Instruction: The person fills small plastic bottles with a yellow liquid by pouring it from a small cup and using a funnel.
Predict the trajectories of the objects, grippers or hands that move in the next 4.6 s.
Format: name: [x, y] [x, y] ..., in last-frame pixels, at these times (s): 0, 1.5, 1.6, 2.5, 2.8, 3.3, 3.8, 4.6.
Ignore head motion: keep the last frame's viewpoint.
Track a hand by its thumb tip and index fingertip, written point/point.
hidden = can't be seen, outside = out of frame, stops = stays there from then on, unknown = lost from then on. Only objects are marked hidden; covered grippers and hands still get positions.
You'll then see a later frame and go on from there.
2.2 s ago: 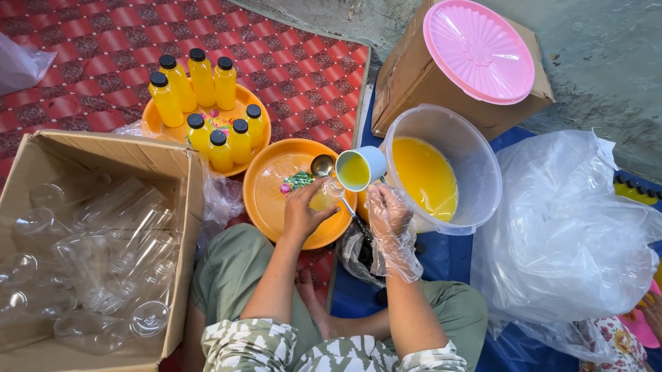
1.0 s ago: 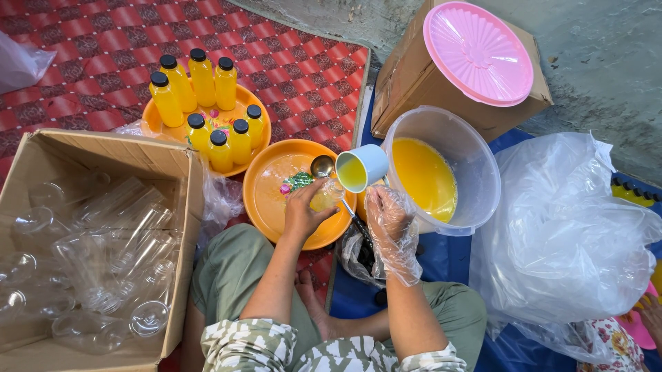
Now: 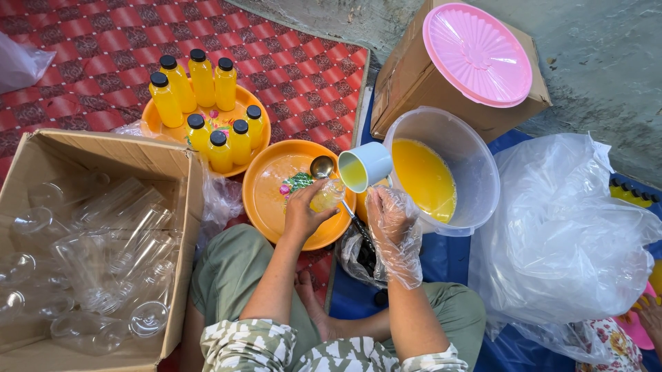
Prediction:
light blue plastic cup: [363, 166] [358, 170] [391, 160] [420, 182] [422, 166] [425, 166] stops
right hand: [371, 189]/[373, 198] [358, 195]/[362, 207] [399, 183]/[396, 191] [432, 183]/[435, 184] [434, 182]/[432, 189] [431, 183]/[432, 190] [429, 187]/[430, 188] [428, 184]/[434, 183]

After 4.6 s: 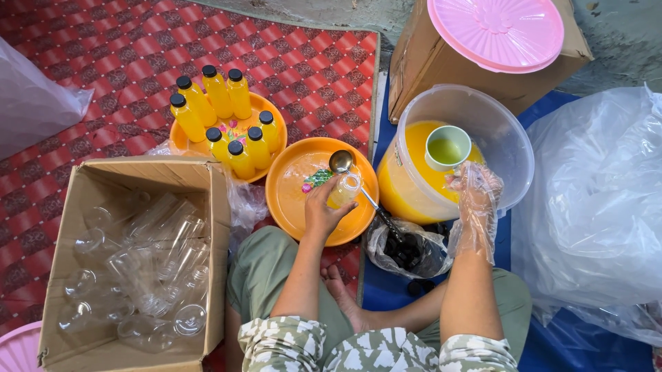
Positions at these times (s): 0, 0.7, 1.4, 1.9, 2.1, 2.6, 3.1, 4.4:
light blue plastic cup: [448, 148] [449, 148] [450, 148] [407, 146] [378, 161] stops
right hand: [449, 168]/[456, 166] [452, 166]/[461, 163] [450, 168]/[461, 164] [425, 171]/[424, 176] [402, 180]/[400, 179] [391, 177]/[386, 184] stops

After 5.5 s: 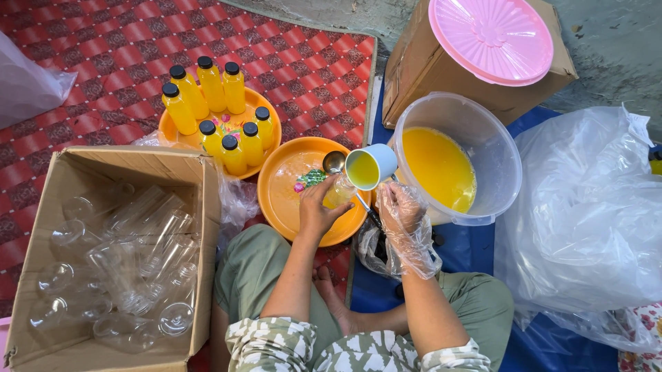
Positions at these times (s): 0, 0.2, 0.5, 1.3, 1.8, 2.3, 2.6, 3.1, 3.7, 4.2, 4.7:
right hand: [378, 183]/[381, 187] [379, 182]/[381, 187] [382, 185]/[383, 193] [377, 184]/[380, 191] [380, 185]/[382, 197] [380, 185]/[382, 196] [380, 186]/[382, 195] [382, 187]/[383, 196] [380, 187]/[384, 199] [373, 190]/[379, 201] [390, 182]/[384, 193]

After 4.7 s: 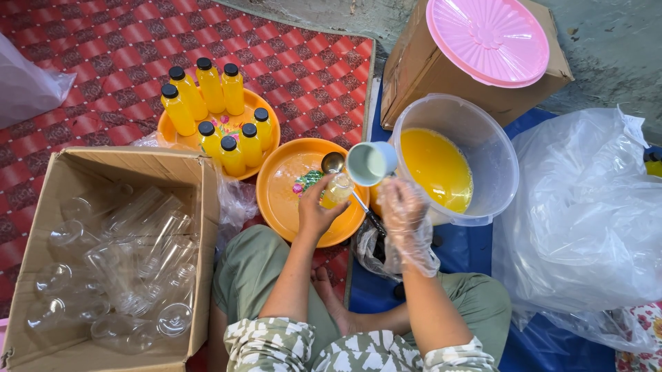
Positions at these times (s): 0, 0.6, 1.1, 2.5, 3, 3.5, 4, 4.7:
light blue plastic cup: [371, 163] [437, 162] [429, 188] [429, 154] [430, 153] [428, 152] [423, 154] [368, 169]
left hand: [349, 206]/[334, 176] [335, 201]/[331, 177] [345, 212]/[333, 181] stops
right hand: [388, 184]/[383, 195] [450, 175]/[450, 179] [434, 183]/[440, 180] [436, 171]/[437, 174] [440, 174]/[441, 175] [442, 168]/[442, 179] [443, 188]/[433, 183] [387, 184]/[384, 187]

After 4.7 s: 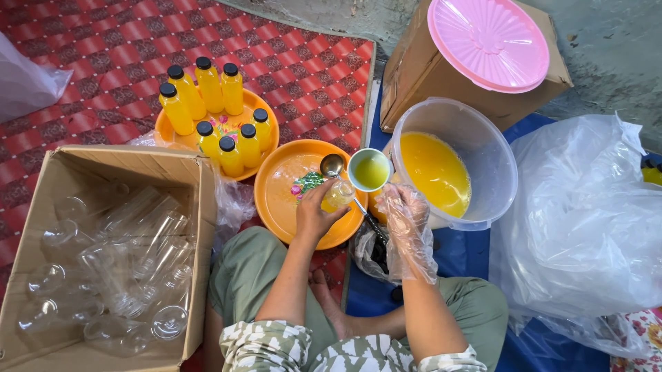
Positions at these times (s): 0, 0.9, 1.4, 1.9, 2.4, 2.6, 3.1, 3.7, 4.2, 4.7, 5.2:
right hand: [388, 185]/[385, 188] [392, 190]/[390, 194] [390, 190]/[390, 195] [391, 189]/[391, 194] [384, 190]/[386, 197] [385, 195]/[386, 201] [385, 198]/[386, 203] stops

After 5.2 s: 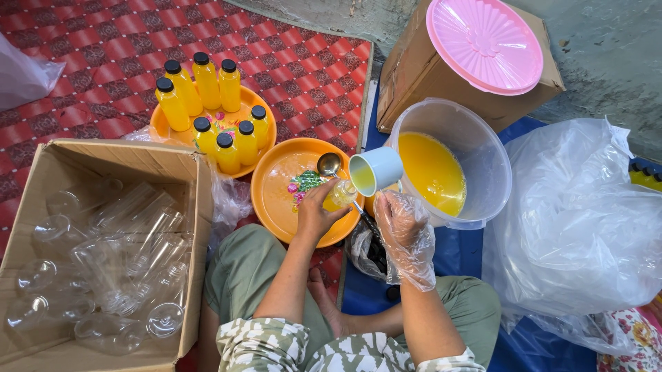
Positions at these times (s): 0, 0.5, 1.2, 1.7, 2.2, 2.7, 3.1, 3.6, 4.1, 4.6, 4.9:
light blue plastic cup: [375, 170] [375, 171] [366, 173] [428, 166] [421, 189] [421, 159] [419, 157] [420, 156] [422, 153] [424, 150] [417, 149]
right hand: [378, 197]/[381, 200] [379, 199]/[384, 205] [366, 202]/[371, 213] [438, 169]/[441, 177] [433, 176]/[439, 184] [427, 173]/[430, 175] [429, 177]/[428, 176] [418, 186]/[424, 179] [438, 170]/[433, 174] [441, 162]/[436, 170] [436, 161]/[431, 174]

